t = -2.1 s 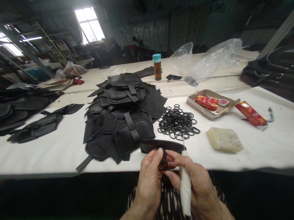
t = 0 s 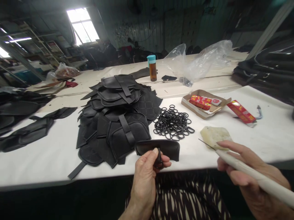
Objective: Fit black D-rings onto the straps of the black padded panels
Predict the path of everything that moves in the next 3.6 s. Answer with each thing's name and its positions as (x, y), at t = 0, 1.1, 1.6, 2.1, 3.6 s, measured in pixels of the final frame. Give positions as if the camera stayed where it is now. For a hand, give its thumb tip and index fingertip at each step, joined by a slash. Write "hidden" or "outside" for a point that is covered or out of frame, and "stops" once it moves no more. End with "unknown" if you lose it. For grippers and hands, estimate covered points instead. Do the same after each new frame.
white-handled awl: (250, 173) (247, 146) (226, 152) (201, 159) (220, 171)
black padded panel with strap: (158, 150) (151, 142) (155, 145) (154, 147) (153, 147)
left hand: (157, 150)/(161, 156) (155, 144)/(159, 145) (154, 146)/(158, 147) (155, 147)/(159, 149) (151, 146)/(157, 151)
right hand: (228, 172)/(217, 146) (223, 135)/(228, 143) unknown

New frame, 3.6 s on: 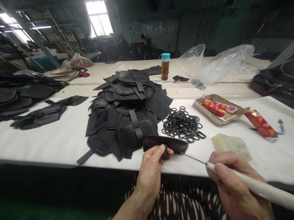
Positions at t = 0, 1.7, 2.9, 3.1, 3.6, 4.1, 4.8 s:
white-handled awl: (248, 184) (236, 176) (190, 148) (208, 154) (206, 148) (212, 147) (190, 164)
black padded panel with strap: (165, 145) (74, 103) stops
black padded panel with strap: (137, 128) (134, 131) (169, 166) (172, 167) (173, 171) (173, 168) (172, 173)
black D-ring: hidden hidden hidden (191, 139) (183, 145) (182, 152) (175, 150)
left hand: (164, 144)/(170, 150) (133, 120)/(127, 124) (166, 142)/(166, 143) (170, 144)/(171, 149) (173, 152)/(179, 159) (177, 153)/(185, 160) (175, 150)/(178, 152)
right hand: (215, 164)/(215, 168) (207, 164)/(211, 157) (191, 144)/(185, 146) (199, 142)/(195, 139) (186, 142)/(189, 143) (187, 150)/(191, 145) (179, 153)/(184, 151)

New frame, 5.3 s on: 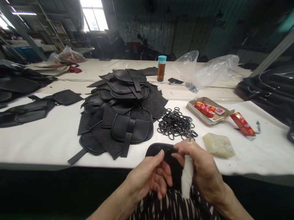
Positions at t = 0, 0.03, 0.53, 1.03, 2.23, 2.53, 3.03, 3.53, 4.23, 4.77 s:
white-handled awl: (187, 171) (185, 179) (181, 205) (175, 179) (191, 188) (189, 175) (189, 167) (189, 155) (189, 158) (187, 159)
black padded panel with strap: (166, 160) (166, 161) (162, 158) (162, 160) (163, 162) (162, 165) (162, 150) (162, 146) stops
left hand: (164, 149)/(169, 170) (164, 149)/(171, 171) (164, 155)/(170, 163) (159, 160)/(166, 167) (165, 163)/(171, 170) (163, 165)/(170, 173) (163, 152)/(168, 158) (165, 149)/(167, 157) stops
right hand: (180, 156)/(179, 161) (179, 160)/(177, 168) (174, 184)/(167, 193) (171, 165)/(172, 166) (183, 166)/(185, 166) (176, 158)/(182, 162) (178, 149)/(185, 154) (176, 143)/(183, 145) (175, 144)/(183, 148) (174, 146)/(180, 149)

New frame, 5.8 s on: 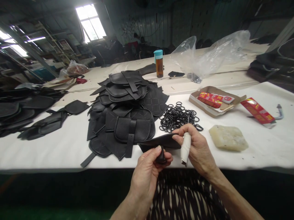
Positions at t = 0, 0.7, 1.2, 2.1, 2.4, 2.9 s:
white-handled awl: (186, 147) (261, 167) outside (269, 147) outside (208, 152)
black padded panel with strap: (159, 144) (161, 139) (160, 135) (158, 135) (159, 136) (162, 139)
left hand: (161, 147)/(164, 152) (161, 138)/(164, 143) (161, 137)/(164, 139) (159, 138)/(163, 137) (160, 139)/(163, 138) (161, 139)/(165, 141)
right hand: (175, 135)/(180, 138) (253, 165)/(221, 150) (260, 152)/(259, 161) (240, 132)/(243, 143) (253, 142)/(252, 153) (185, 143)/(185, 146)

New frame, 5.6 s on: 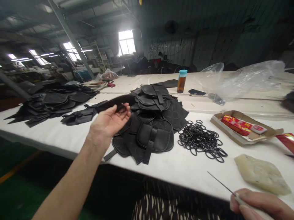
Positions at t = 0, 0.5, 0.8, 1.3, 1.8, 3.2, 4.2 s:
white-handled awl: hidden hidden hidden (270, 202) (228, 151) (212, 163) (202, 166)
black padded panel with strap: (117, 104) (97, 121) stops
black padded panel with strap: (153, 137) (154, 139) (152, 138) (166, 154) (200, 165) (187, 182) (186, 183)
left hand: (117, 107)/(121, 102) (153, 138)/(152, 135) (154, 153)/(151, 153) (159, 152)/(157, 151) (193, 148)/(193, 148) (191, 154)/(190, 160) (191, 153)/(190, 153)

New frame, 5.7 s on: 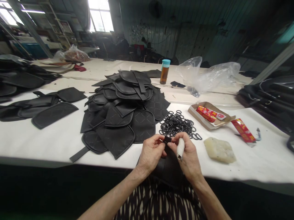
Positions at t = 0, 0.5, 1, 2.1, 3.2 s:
white-handled awl: (181, 148) (184, 164) (179, 189) (174, 176) (189, 168)
black padded panel with strap: (165, 168) (161, 152) (160, 156) (159, 159) (159, 158)
left hand: (166, 145)/(167, 141) (157, 145)/(170, 160) (161, 153)/(166, 159) (166, 162)/(171, 170) (162, 157)/(167, 163)
right hand: (171, 143)/(175, 142) (171, 152)/(172, 149) (170, 170)/(167, 169) (168, 165)/(170, 166) (180, 157)/(185, 150)

